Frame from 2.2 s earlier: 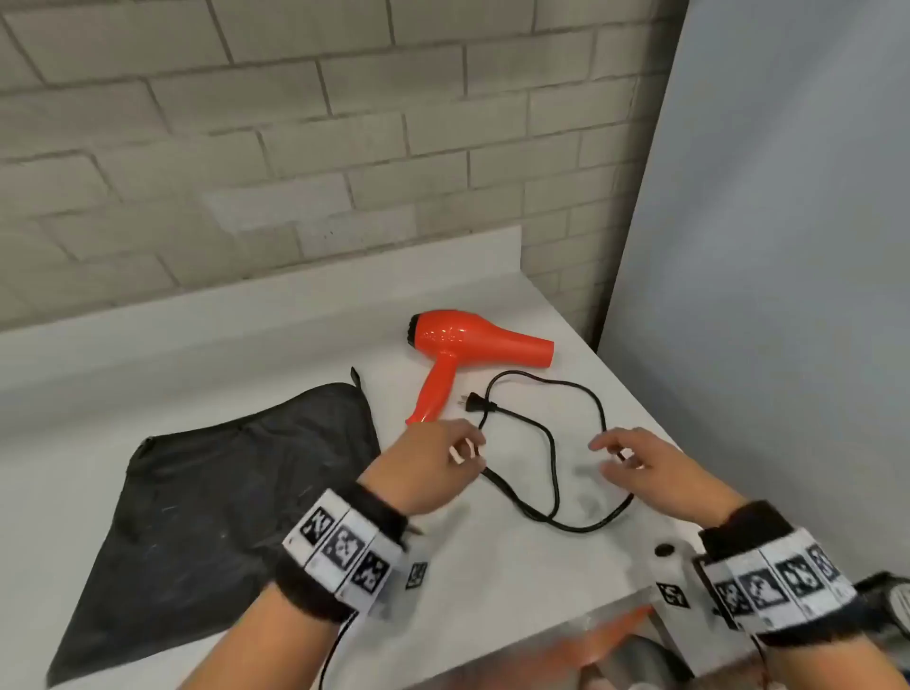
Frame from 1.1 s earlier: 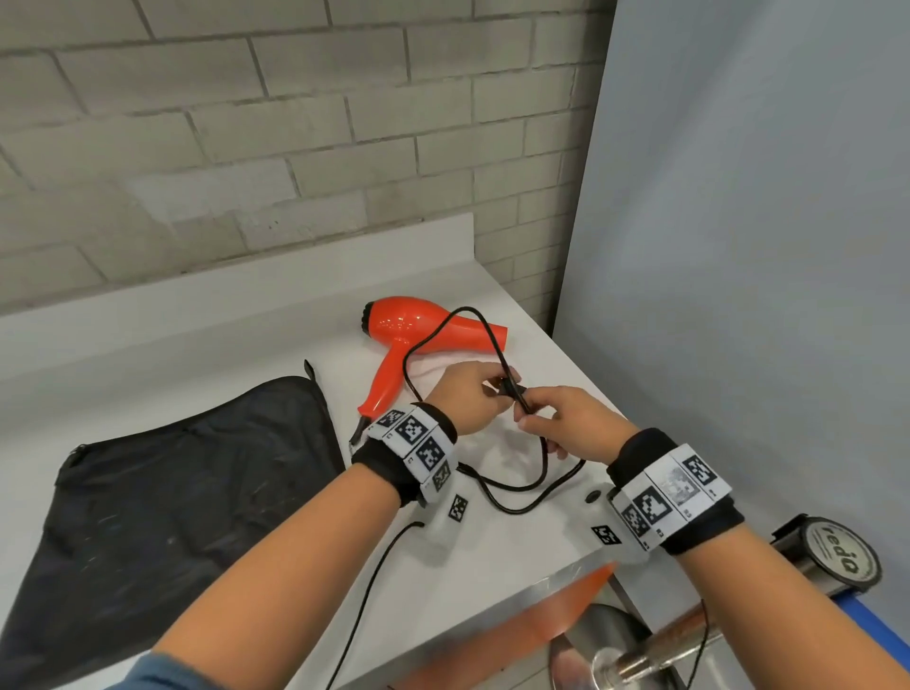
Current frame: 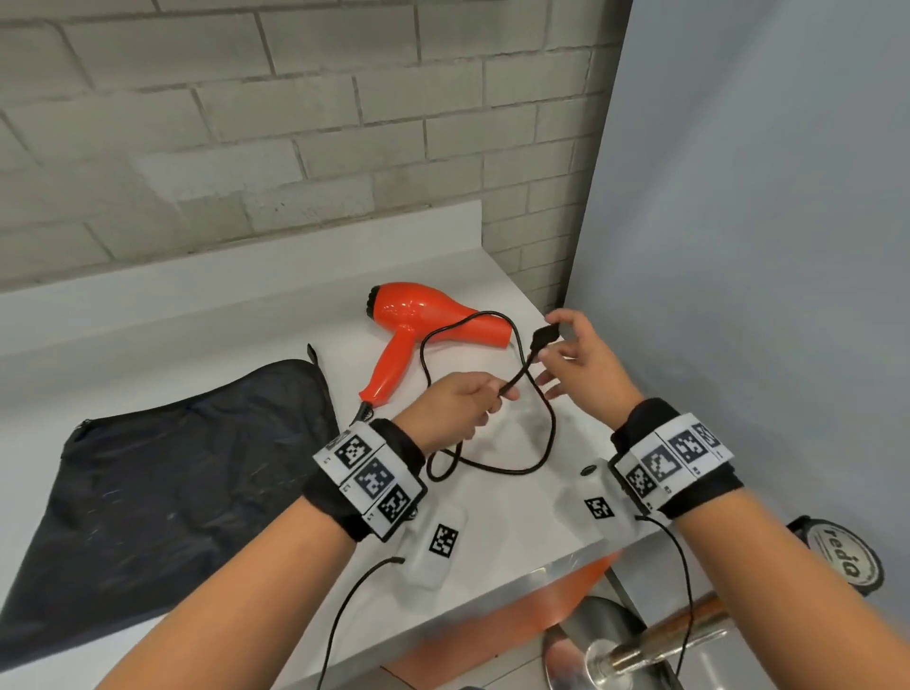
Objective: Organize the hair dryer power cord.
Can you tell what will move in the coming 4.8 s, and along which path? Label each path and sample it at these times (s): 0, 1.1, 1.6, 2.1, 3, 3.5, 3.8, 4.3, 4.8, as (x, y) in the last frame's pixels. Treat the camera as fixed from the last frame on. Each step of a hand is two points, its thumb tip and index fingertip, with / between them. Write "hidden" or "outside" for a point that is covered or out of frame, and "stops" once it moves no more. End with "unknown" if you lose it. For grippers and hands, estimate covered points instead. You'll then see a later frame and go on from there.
orange hair dryer with black power cord: (421, 313) (411, 302) (416, 311) (417, 314) (428, 311) (426, 347) (422, 373) (419, 368) (424, 364)
left hand: (495, 382)/(520, 397) (448, 292)/(461, 285) (480, 400)/(496, 400) (403, 407)/(406, 386) (438, 346)/(439, 319) (426, 376)/(410, 319) (420, 390)/(399, 348) (446, 268)/(478, 216) (452, 188)/(447, 226)
right hand: (539, 352)/(540, 328) (559, 395)/(561, 372) (494, 433)/(475, 415) (546, 429)/(512, 419) (458, 357)/(446, 326) (457, 350)/(453, 294) (471, 291)/(458, 286) (448, 276)/(448, 285) (470, 192)/(472, 201)

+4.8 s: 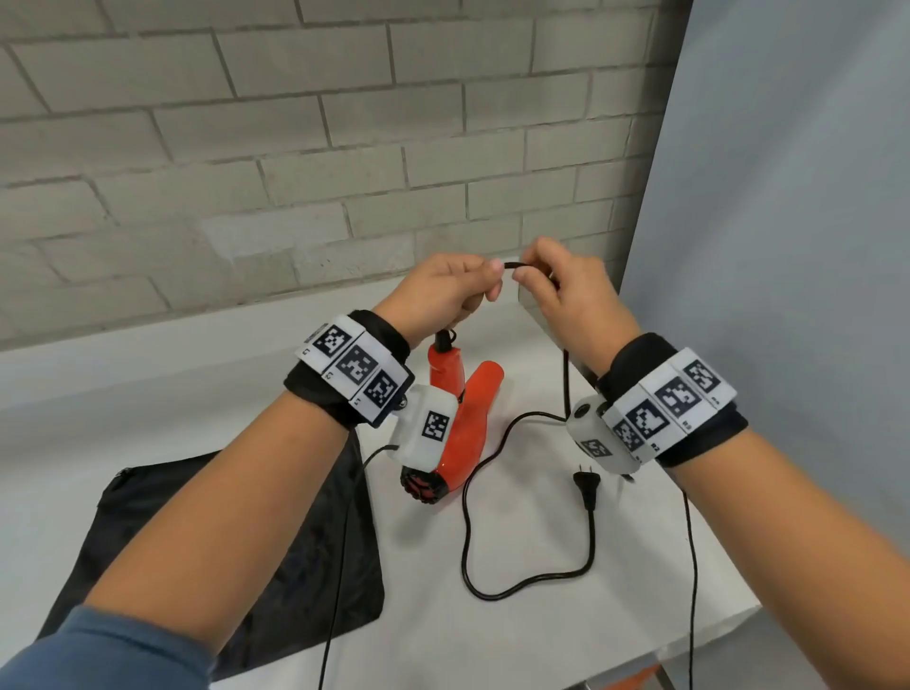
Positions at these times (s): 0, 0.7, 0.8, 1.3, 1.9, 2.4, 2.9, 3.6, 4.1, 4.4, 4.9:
left hand: (498, 260)/(493, 299) (447, 254)/(477, 244) (462, 259)/(482, 250) (470, 249)/(508, 309) (473, 276)/(483, 304) (424, 257)/(457, 262) (462, 252)/(498, 312) (466, 280)/(488, 309) (438, 268)/(474, 281) (434, 269)/(469, 269) (470, 265)/(488, 326)
right hand: (516, 264)/(517, 271) (477, 372)/(470, 361) (483, 356)/(484, 355) (473, 271)/(477, 286) (510, 271)/(490, 289) (474, 385)/(457, 353) (474, 285)/(469, 270) (491, 291)/(473, 299) (470, 342)/(457, 314) (471, 377)/(450, 352) (470, 286)/(464, 257)

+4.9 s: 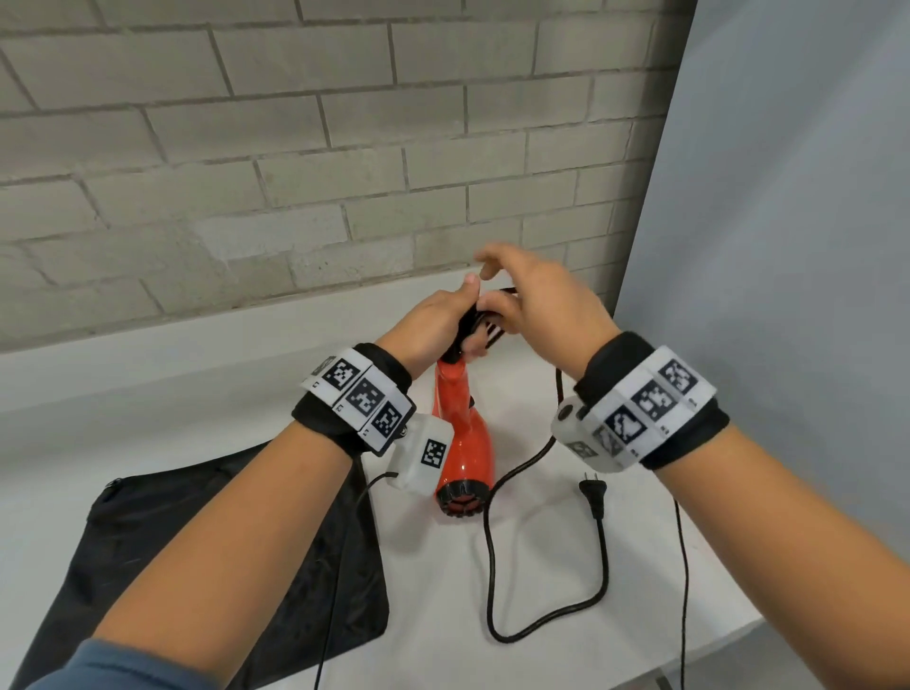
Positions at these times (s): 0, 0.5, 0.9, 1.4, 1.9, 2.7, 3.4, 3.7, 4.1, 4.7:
orange hair dryer with black power cord: (466, 448) (468, 444) (455, 435) (454, 433) (466, 437) (483, 437) (479, 433) (470, 433) (458, 433) (446, 427)
left hand: (478, 270)/(498, 334) (460, 280)/(487, 333) (444, 283)/(461, 300) (453, 302)/(466, 277) (469, 305)/(477, 280) (476, 299)/(477, 279) (482, 297)/(487, 282) (481, 303)/(490, 277) (456, 295)/(467, 277) (438, 292)/(445, 271)
right hand: (479, 292)/(472, 262) (485, 311)/(467, 318) (483, 297)/(468, 306) (489, 295)/(469, 302) (584, 496)/(608, 505) (600, 352)/(584, 348) (510, 317)/(523, 310) (497, 316)/(492, 270) (526, 325)/(519, 344) (512, 381)/(491, 346)

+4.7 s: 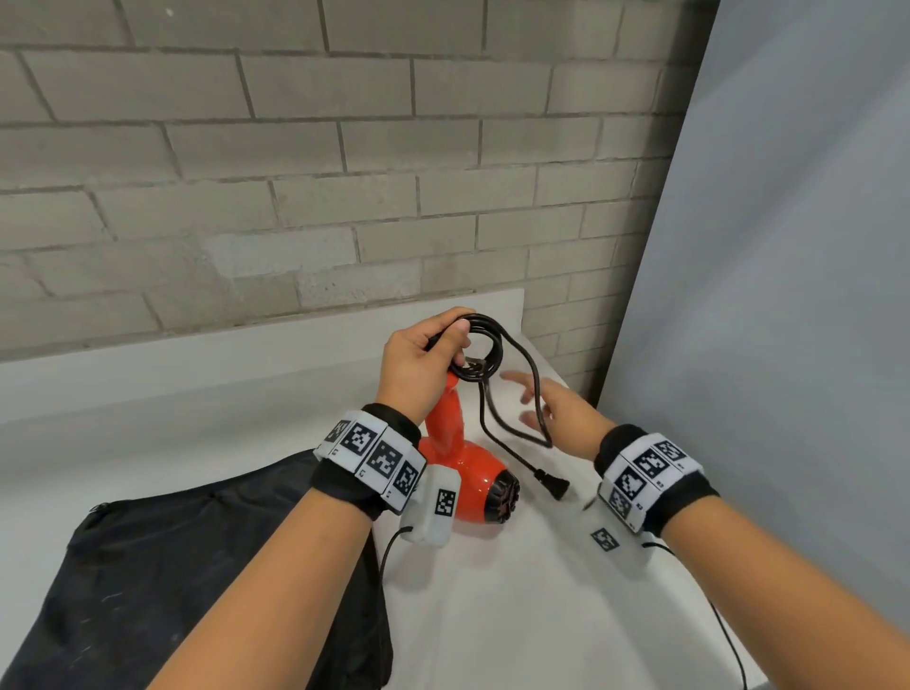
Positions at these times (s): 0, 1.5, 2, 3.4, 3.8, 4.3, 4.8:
left hand: (458, 320)/(465, 300) (446, 318)/(463, 302) (450, 319)/(468, 310) (451, 317)/(467, 322) (459, 319)/(472, 321) (484, 325)/(495, 322) (465, 317)/(484, 315)
right hand: (524, 412)/(503, 376) (492, 413)/(493, 419) (459, 379)/(445, 377) (474, 379)/(462, 361) (488, 323)/(482, 328) (487, 294)/(480, 301) (514, 344)/(510, 351)

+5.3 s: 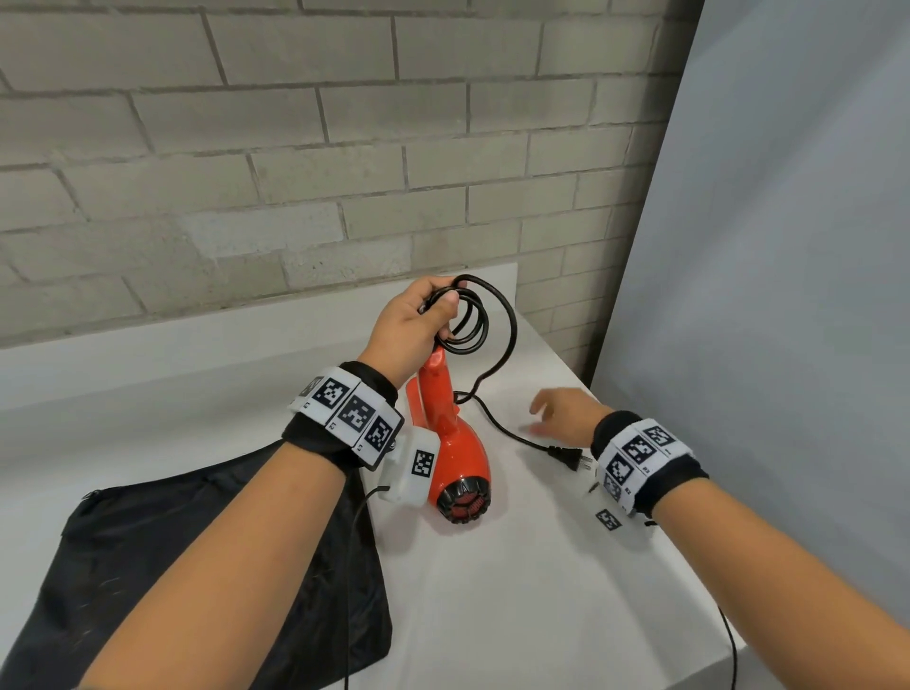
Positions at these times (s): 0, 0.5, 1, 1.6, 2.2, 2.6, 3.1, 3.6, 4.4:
left hand: (452, 291)/(467, 285) (448, 285)/(468, 281) (453, 278)/(469, 275) (460, 287)/(482, 288) (483, 289)/(495, 284) (469, 290)/(489, 292) (456, 290)/(470, 268) (456, 292)/(476, 288) (473, 293)/(498, 278)
right hand: (524, 423)/(530, 414) (578, 393)/(566, 395) (514, 313)/(508, 316) (475, 325)/(479, 318) (497, 308)/(488, 274) (511, 362)/(504, 360) (484, 370)/(476, 332) (534, 425)/(531, 428) (518, 390)/(503, 378)

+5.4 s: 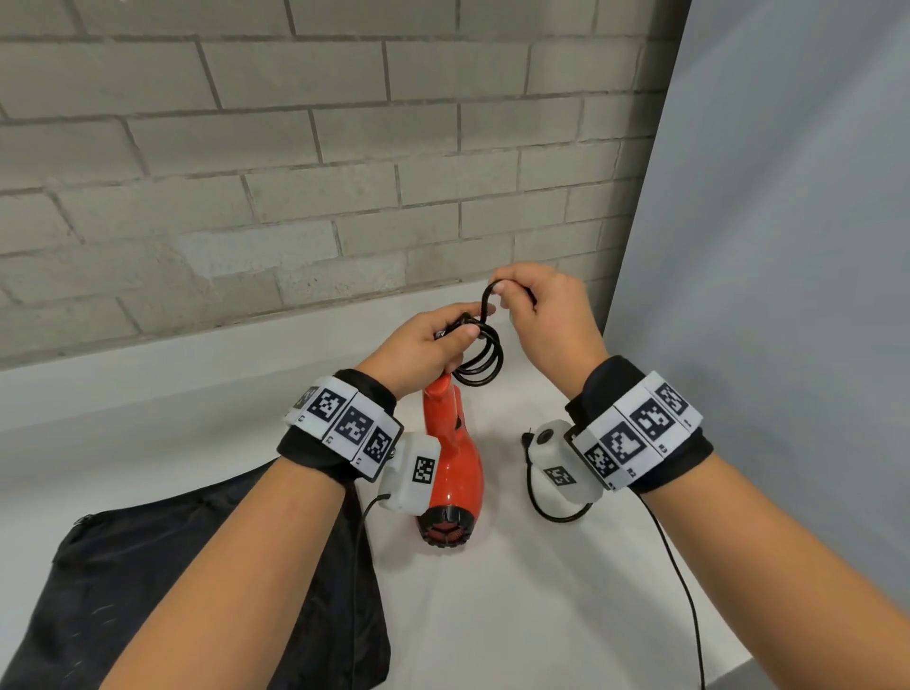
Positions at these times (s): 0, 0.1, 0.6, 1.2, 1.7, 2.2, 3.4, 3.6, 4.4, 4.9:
left hand: (474, 322)/(496, 305) (478, 327)/(501, 314) (458, 315)/(472, 312) (462, 312)/(478, 304) (469, 309)/(487, 303) (473, 314)/(489, 306) (456, 295)/(477, 271) (450, 295)/(477, 279) (449, 299)/(467, 288) (454, 301)/(479, 311)
right hand: (505, 277)/(487, 283) (501, 284)/(481, 290) (553, 404)/(531, 411) (548, 460)/(543, 460) (523, 355)/(522, 340) (495, 341)/(494, 320) (526, 428)/(529, 438) (527, 439)/(533, 420) (480, 409)/(475, 373) (495, 387)/(478, 378)

